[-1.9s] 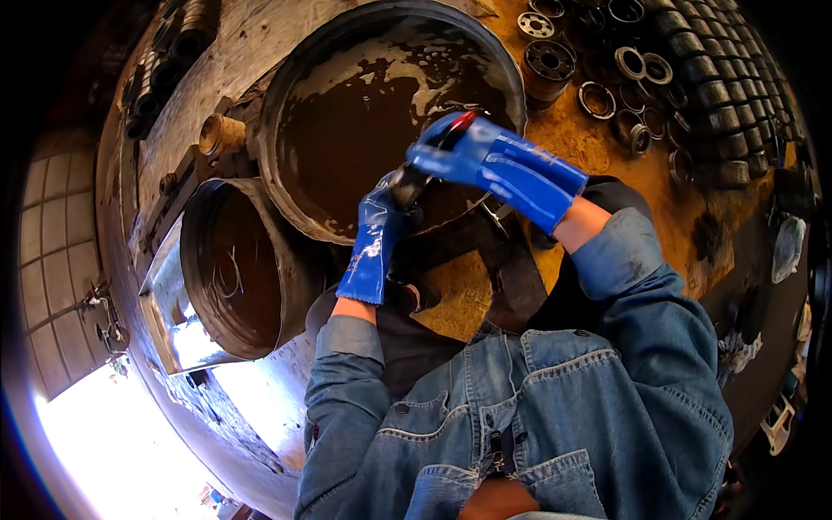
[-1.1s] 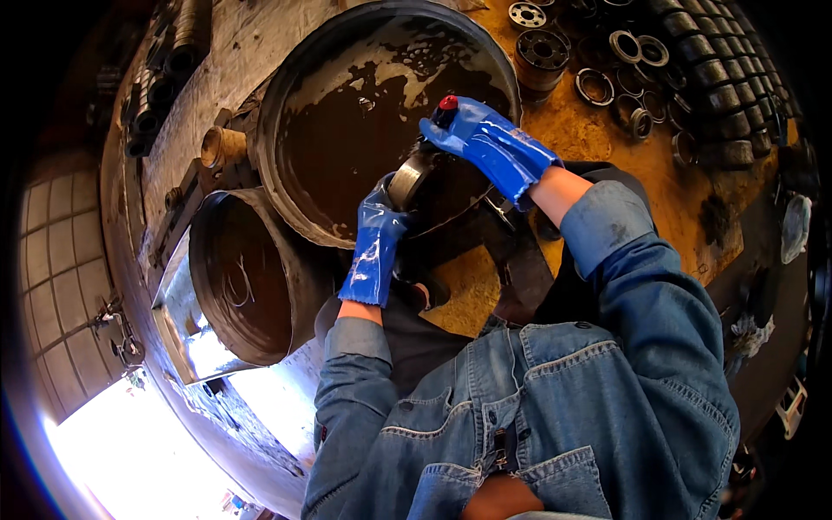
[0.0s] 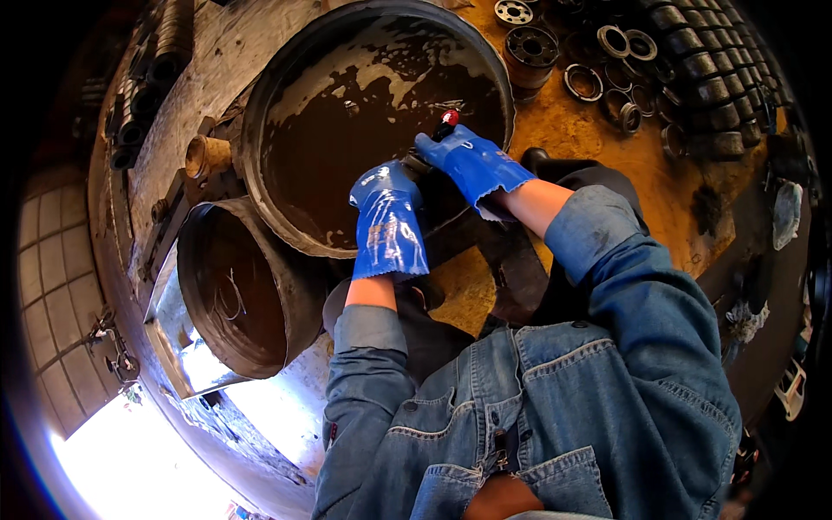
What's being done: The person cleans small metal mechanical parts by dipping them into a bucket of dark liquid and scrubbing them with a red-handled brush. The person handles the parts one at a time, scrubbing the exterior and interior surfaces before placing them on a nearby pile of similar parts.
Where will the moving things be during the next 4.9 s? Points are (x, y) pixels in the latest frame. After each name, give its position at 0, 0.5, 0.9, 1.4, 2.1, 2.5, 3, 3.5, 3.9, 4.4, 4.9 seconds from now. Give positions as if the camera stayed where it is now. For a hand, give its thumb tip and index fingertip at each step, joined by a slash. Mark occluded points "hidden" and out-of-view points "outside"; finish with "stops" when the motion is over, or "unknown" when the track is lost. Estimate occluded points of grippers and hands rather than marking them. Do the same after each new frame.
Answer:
round metal hub with holes: (411, 173) (400, 193) (407, 184) (405, 184) (417, 168) (401, 198) (412, 193) (419, 185) (407, 190) (392, 196) (399, 187)
brush with red-tipped handle: (434, 143) (418, 156) (438, 129) (444, 134) (447, 134) (417, 160) (446, 137) (452, 137) (443, 140) (430, 139) (434, 126)
left hand: (417, 189)/(400, 171) (412, 204)/(393, 186) (413, 209)/(392, 186) (408, 212)/(390, 189) (421, 185)/(406, 168) (417, 206)/(402, 184) (423, 218)/(402, 190) (417, 217)/(399, 189) (433, 185)/(413, 166) (409, 214)/(390, 194) (413, 206)/(397, 186)
right hand: (428, 158)/(439, 145) (412, 149)/(411, 150) (421, 134)/(428, 137) (438, 145)/(441, 139) (443, 128)/(447, 131) (413, 160)/(411, 150) (431, 139)/(438, 148) (442, 141)/(454, 141) (436, 137)/(446, 141) (439, 144)/(430, 148) (432, 133)/(439, 131)

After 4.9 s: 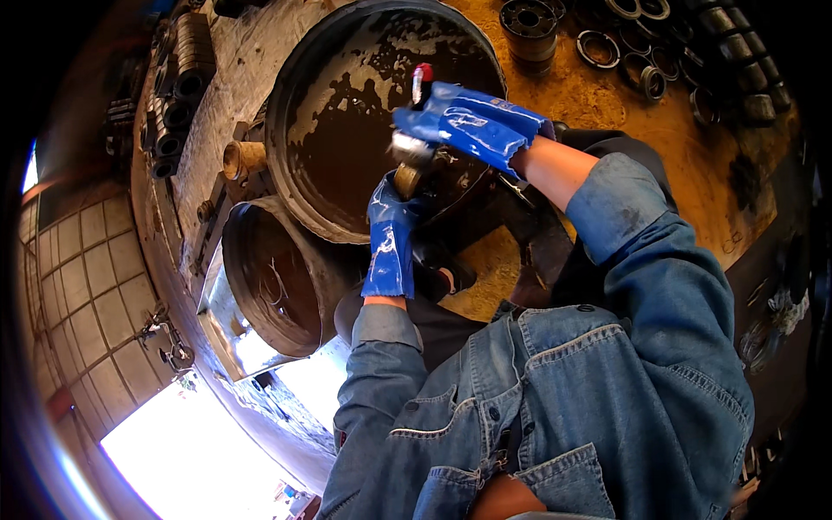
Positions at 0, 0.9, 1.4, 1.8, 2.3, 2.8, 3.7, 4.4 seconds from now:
round metal hub with holes: (410, 178) (417, 169) (418, 170) (411, 182) (413, 185) (415, 184) (429, 169) (419, 175)
brush with red-tipped handle: (417, 120) (437, 105) (446, 118) (420, 123) (418, 131) (436, 128) (424, 175) (438, 151)
left hand: (424, 196)/(408, 177) (426, 183)/(407, 175) (425, 192)/(405, 181) (411, 193)/(396, 185) (413, 191)/(403, 185) (408, 184)/(401, 181) (415, 166)/(408, 170) (424, 152)/(423, 154)
right hand: (415, 127)/(426, 124) (429, 112)/(436, 116) (429, 121)/(440, 131) (414, 132)/(418, 132) (406, 140)/(421, 139) (423, 131)/(431, 136) (421, 177)/(428, 166) (439, 169)/(437, 159)

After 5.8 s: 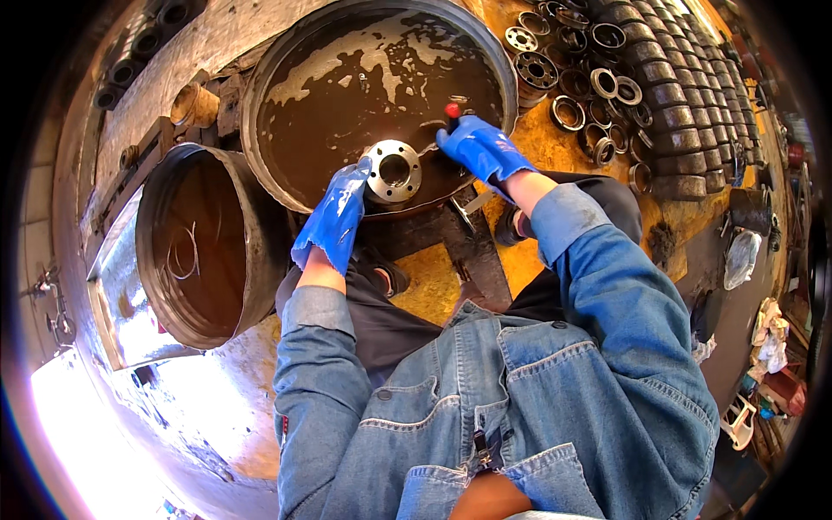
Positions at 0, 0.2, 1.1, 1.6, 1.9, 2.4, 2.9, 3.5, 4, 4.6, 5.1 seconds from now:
round metal hub with holes: (391, 172) (389, 171) (384, 170) (392, 169) (391, 171) (387, 171) (392, 177) (398, 175) (417, 181) (382, 164) (387, 158)
brush with red-tipped handle: (450, 136) (443, 132) (412, 185) (408, 151) (446, 134) (409, 149) (391, 147) (405, 124) (438, 133) (431, 134) (427, 133)
left hand: (382, 161)/(373, 164) (379, 162)/(371, 165) (379, 164)/(370, 165) (377, 165)/(369, 166) (372, 169)/(365, 169) (377, 164)/(369, 164) (372, 164)/(366, 164) (396, 170)/(382, 161) (396, 177)/(404, 153) (402, 169)/(364, 158) (396, 171)/(383, 157)
right hand: (443, 131)/(455, 140) (435, 132)/(441, 145) (389, 184)/(390, 169) (392, 152)/(404, 164) (431, 137)/(445, 144) (398, 152)/(412, 161) (388, 143)/(400, 146) (401, 125)/(408, 130) (434, 127)/(443, 132) (426, 150)/(428, 154) (419, 121)/(430, 128)

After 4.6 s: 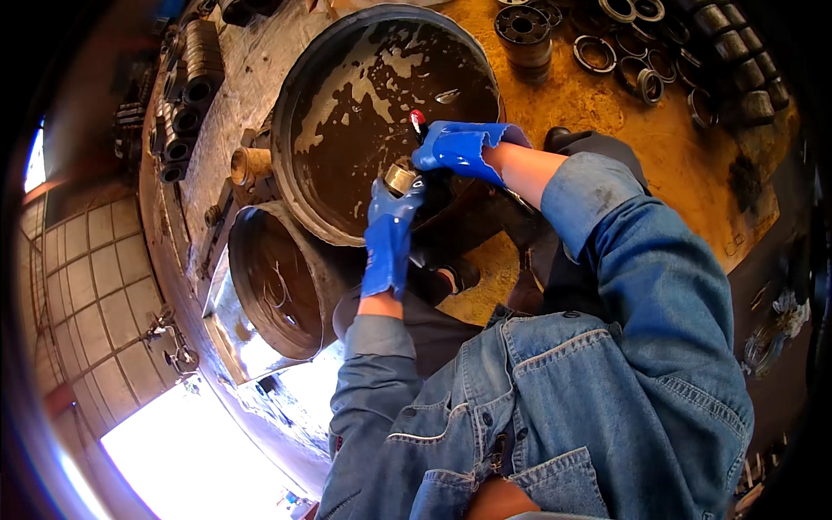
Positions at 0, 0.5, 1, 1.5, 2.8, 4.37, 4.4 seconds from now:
round metal hub with holes: (403, 179) (405, 174) (409, 188) (411, 188) (412, 190) (422, 184) (422, 183)
brush with red-tipped handle: (424, 144) (433, 137) (405, 148) (420, 139) (415, 196) stops
left hand: (420, 180)/(389, 177) (414, 185)/(404, 172) (402, 194)/(397, 174) (403, 192)/(400, 177) (381, 178)/(392, 177) (393, 175)/(396, 171) (393, 174)/(395, 170)
right hand: (421, 163)/(431, 162) (419, 130)/(437, 129) (396, 153)/(408, 153) (407, 143)/(427, 144) (417, 193)/(417, 184) (414, 194)/(412, 180) (410, 192)/(412, 178)

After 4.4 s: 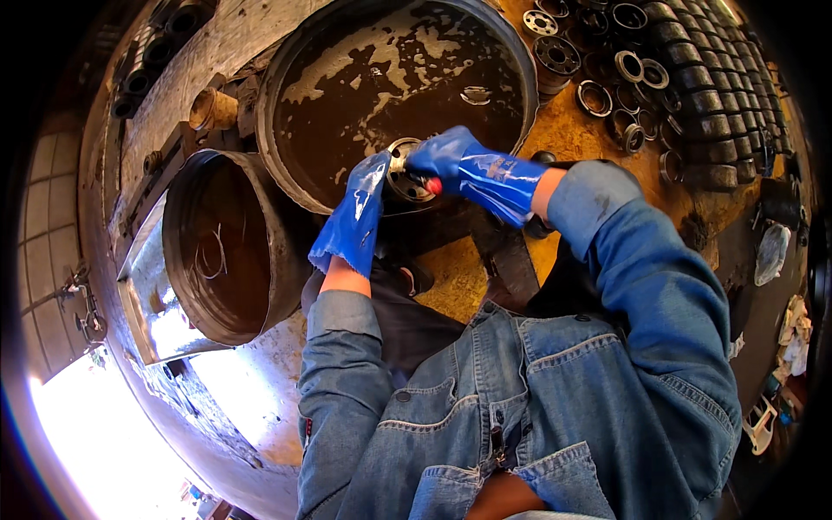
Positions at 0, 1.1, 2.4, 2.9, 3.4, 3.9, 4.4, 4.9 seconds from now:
round metal hub with holes: (411, 170) (405, 169) (407, 171) (407, 170) (410, 169) (420, 157) (426, 153) (417, 156)
brush with red-tipped handle: (419, 175) (426, 178) (421, 140) (444, 162) (440, 121) (464, 100) (466, 107) (465, 99)
left hand: (385, 153)/(384, 150) (364, 144)/(386, 151) (374, 145)/(385, 147) (376, 144)/(389, 146) (399, 154)/(394, 148) (423, 172)/(409, 140) (425, 167)/(406, 133) (423, 172)/(409, 141)
right hand: (415, 173)/(416, 160) (419, 176)/(405, 169) (414, 144)/(414, 141) (432, 162)/(448, 167) (429, 119)/(443, 131) (440, 103)/(451, 113) (456, 106)/(464, 118) (463, 107)/(457, 102)

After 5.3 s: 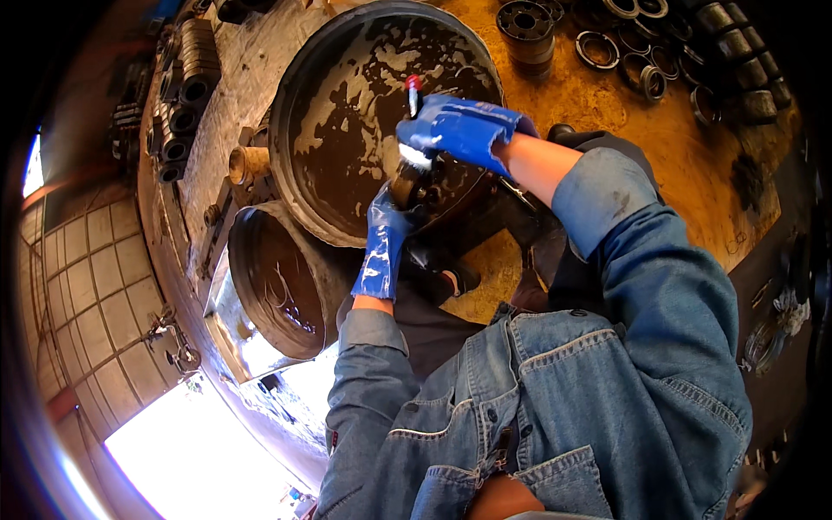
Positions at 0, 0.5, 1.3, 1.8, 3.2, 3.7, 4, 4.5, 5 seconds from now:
round metal hub with holes: (408, 187) (431, 168) (428, 164) (415, 189) (383, 171) (359, 173) (355, 181) (341, 186) (336, 186)
brush with red-tipped handle: (415, 133) (436, 127) (439, 123) (411, 115) (388, 111) stops
left hand: (422, 207)/(403, 186) (425, 163)/(418, 160) (425, 173)/(414, 158) (418, 202)/(393, 176) (378, 183)/(380, 163) (354, 186)/(356, 162) (352, 192)/(352, 169) (334, 194)/(334, 174) (328, 193)/(327, 174)
right hand: (406, 137)/(421, 139) (433, 138)/(439, 135) (427, 128)/(442, 127) (410, 120)/(410, 127) (419, 131)/(445, 128) (435, 170)/(444, 164) (441, 166)/(457, 163) stops

